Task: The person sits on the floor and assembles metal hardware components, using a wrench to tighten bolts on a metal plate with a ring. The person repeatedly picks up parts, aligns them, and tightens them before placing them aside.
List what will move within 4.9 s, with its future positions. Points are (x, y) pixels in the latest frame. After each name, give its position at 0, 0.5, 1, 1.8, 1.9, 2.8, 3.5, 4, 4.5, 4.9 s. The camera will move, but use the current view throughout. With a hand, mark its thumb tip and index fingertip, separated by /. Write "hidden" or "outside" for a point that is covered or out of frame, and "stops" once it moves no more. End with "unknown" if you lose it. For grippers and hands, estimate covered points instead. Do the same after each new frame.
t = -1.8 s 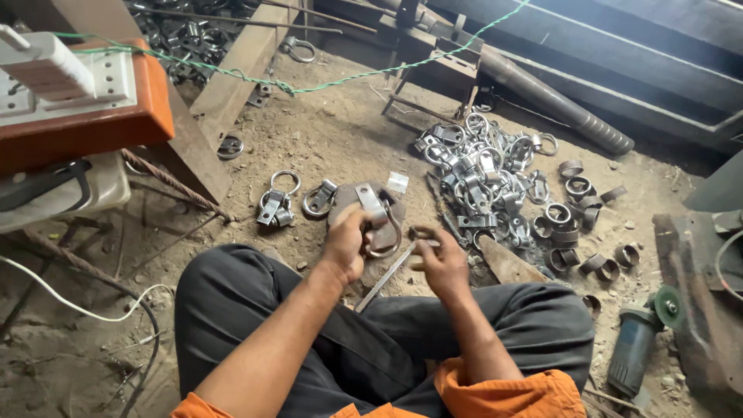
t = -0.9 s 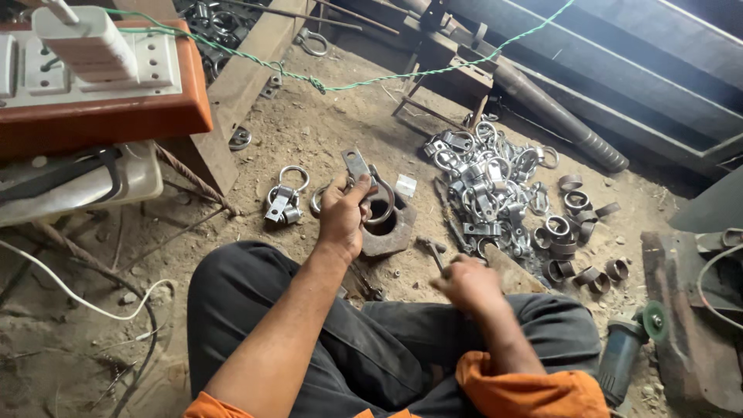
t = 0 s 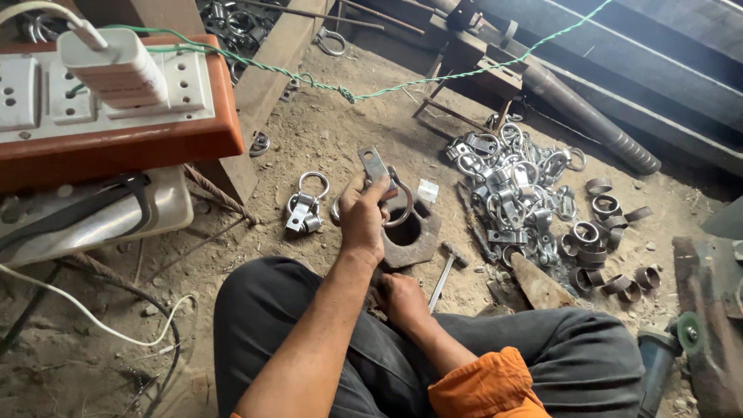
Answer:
metal plate bracket with ring: (384, 188) (398, 189) (423, 199) (457, 232) (468, 239) (467, 236) (471, 234) (474, 233) (466, 234) (461, 231)
left hand: (385, 177)/(385, 173) (393, 179)/(397, 175) (424, 196)/(427, 176) (460, 238)/(459, 203) (470, 248)/(464, 217) (467, 244)/(461, 208) (480, 255)/(462, 215) (484, 250)/(466, 213) (468, 244)/(465, 213) (463, 239)/(458, 213)
right hand: (375, 291)/(383, 288) (381, 288)/(383, 285) (380, 288)/(384, 294) (494, 269)/(494, 263) (490, 271)/(491, 265) (496, 259)/(498, 246) (501, 258)/(499, 248) (506, 256)/(507, 246) (500, 256)/(501, 245) (500, 253)/(501, 244)

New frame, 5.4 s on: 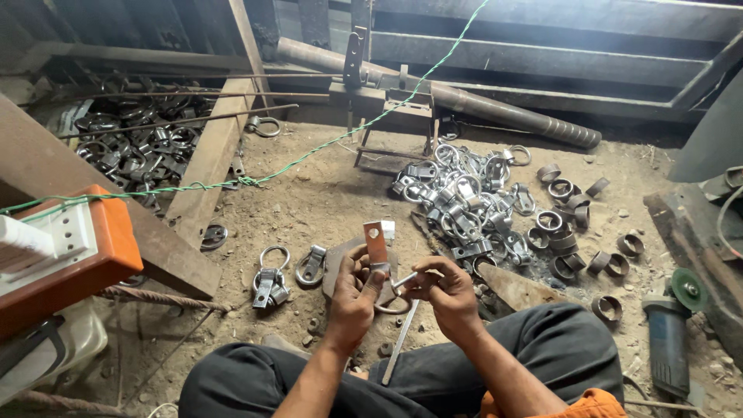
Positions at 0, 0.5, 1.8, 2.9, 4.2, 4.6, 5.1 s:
steel bolt: (405, 281) (411, 273) (406, 280) (405, 277) (400, 264) (403, 264) (398, 268)
left hand: (381, 271)/(377, 247) (384, 273)/(382, 252) (379, 279)/(379, 268) (385, 280)/(386, 264) (378, 270)/(385, 264) (383, 274)/(390, 266) (381, 277)/(384, 259)
right hand: (423, 282)/(419, 269) (428, 273)/(425, 268) (422, 280)/(427, 270) (417, 281)/(421, 274) (406, 285)/(409, 257) (411, 285)/(414, 254) (404, 288)/(406, 264)

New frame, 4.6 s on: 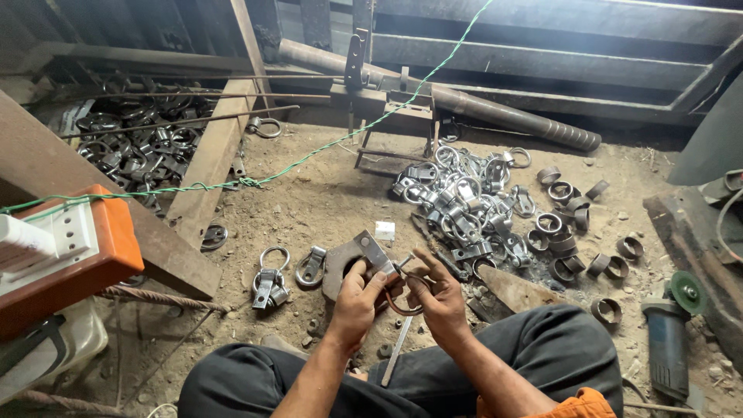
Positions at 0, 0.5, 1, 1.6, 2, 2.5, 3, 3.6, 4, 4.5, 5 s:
metal plate bracket with ring: (388, 273) (387, 274) (391, 269) (395, 276) (379, 265) (370, 261) (367, 259) (361, 259) (358, 276) (382, 292) (383, 284)
steel bolt: (404, 261) (399, 265) (402, 261) (396, 276) (383, 283) (381, 273) (377, 269) (373, 266) (380, 280) (390, 299) (391, 296)
left hand: (383, 270)/(390, 263) (381, 274)/(385, 256) (397, 285)/(392, 264) (376, 269)/(403, 269) (366, 255)/(373, 277) (365, 251)/(371, 267) (356, 247)/(363, 263) (351, 248)/(362, 261) (358, 264)/(367, 269) (382, 284)/(389, 293) (387, 281)/(384, 288)
right hand: (411, 283)/(415, 252) (404, 285)/(407, 261) (407, 278)/(408, 257) (414, 282)/(401, 276) (395, 308)/(386, 299) (396, 323)/(412, 320) (394, 322)/(394, 309) (400, 308)/(402, 308) (400, 308)/(402, 302) (400, 307)/(402, 294) (400, 296)/(401, 299)

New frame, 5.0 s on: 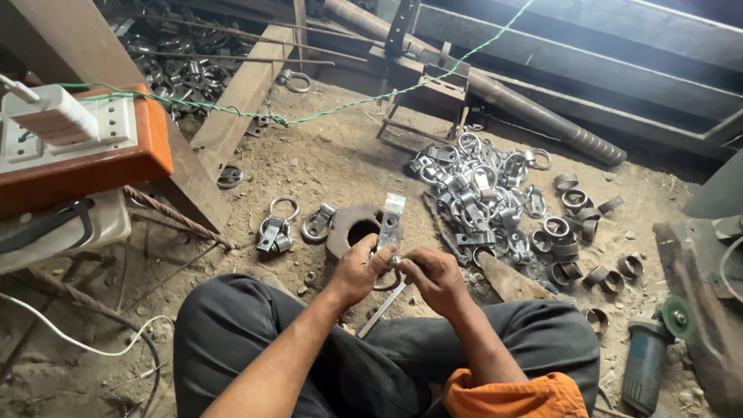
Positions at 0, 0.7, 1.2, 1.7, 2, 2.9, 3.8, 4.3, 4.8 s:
metal plate bracket with ring: (388, 248) (387, 234) (386, 229) (387, 231) (388, 230) (394, 234) (371, 215) stops
steel bolt: (394, 261) (392, 244) (393, 239) (394, 240) (394, 238) (400, 246) (381, 231) stops
small steel nut: (398, 262) (397, 246) (399, 241) (398, 242) (400, 240) (404, 248) (383, 232) stops
left hand: (394, 246)/(388, 254) (391, 226)/(394, 238) (389, 221)/(392, 232) (391, 219)/(390, 235) (390, 219)/(393, 233) (401, 231)/(388, 234) (377, 212)/(368, 225) (378, 214)/(370, 228) (379, 218)/(368, 224)
right hand: (402, 264)/(402, 267) (402, 243)/(402, 240) (398, 248)/(401, 239) (399, 250)/(401, 240) (408, 241)/(405, 238) (406, 238)/(406, 248) (414, 307)/(408, 306) (379, 306)/(376, 305) (375, 312)/(384, 308)

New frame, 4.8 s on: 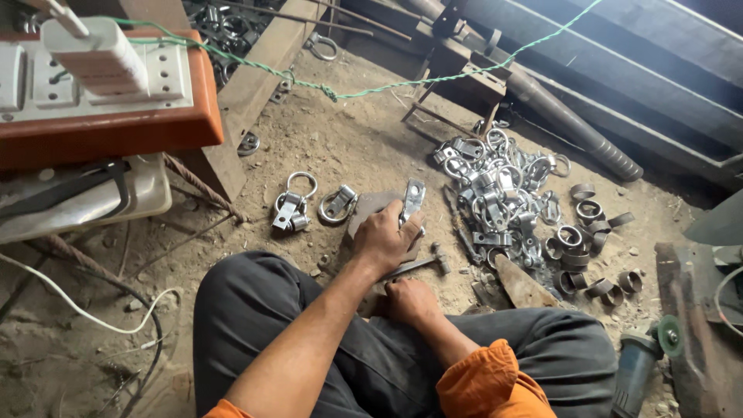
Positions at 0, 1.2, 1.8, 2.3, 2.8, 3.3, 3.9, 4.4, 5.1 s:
metal plate bracket with ring: (411, 209) (401, 257) (411, 269) (395, 238) (385, 230) (380, 226) (412, 249) (416, 254) (407, 240)
steel bolt: (419, 230) hidden hidden hidden hidden hidden hidden hidden (411, 246)
small steel nut: (421, 231) (402, 250) (411, 264) (398, 245) (393, 236) (391, 223) (421, 250) (424, 254) (415, 247)
open-ended wrench: hidden (427, 268) (440, 281) (418, 270) (435, 278) (445, 268) (441, 269) (435, 270) (446, 271)
left hand: (422, 215)/(404, 217) (393, 231)/(400, 246) (408, 241)/(412, 257) (380, 218)/(381, 244) (375, 218)/(379, 225) (379, 211)/(378, 216) (413, 227)/(419, 244) (419, 233)/(421, 252) (404, 222)/(408, 238)
right hand: (387, 304)/(396, 301) (443, 284)/(435, 274) (446, 292)/(440, 276) (428, 280)/(420, 284) (444, 272)/(429, 286) (455, 266)/(436, 278) (445, 276)/(445, 268) (442, 277)/(434, 278) (451, 276)/(456, 288)

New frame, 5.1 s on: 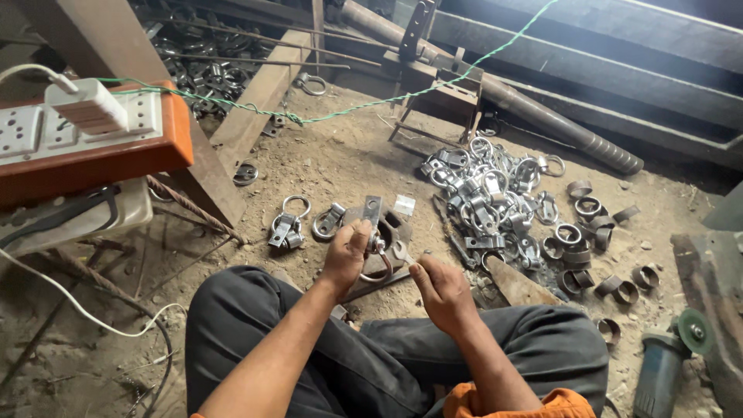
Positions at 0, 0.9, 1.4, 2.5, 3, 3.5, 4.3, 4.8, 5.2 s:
metal plate bracket with ring: (373, 238) (384, 247) (375, 232) (383, 245) (381, 243) (392, 251) (322, 208) stops
open-ended wrench: (410, 262) (404, 261) (402, 260) (401, 265) (405, 262) (419, 257) (357, 297) (350, 300) (351, 298)
left hand: (366, 221)/(376, 237) (379, 229)/(385, 247) (372, 227)/(370, 245) (377, 228)/(380, 247) (382, 225)/(392, 236) (401, 254)/(389, 228) (311, 184)/(316, 194) (300, 175)/(315, 180) (296, 179)/(318, 182)
right hand: (413, 266)/(422, 278) (412, 268)/(420, 283) (409, 269)/(414, 288) (405, 267)/(403, 280) (398, 278)/(403, 272) (410, 262)/(412, 267) (363, 306)/(358, 295) (358, 306)/(356, 302) (363, 301)/(361, 300)

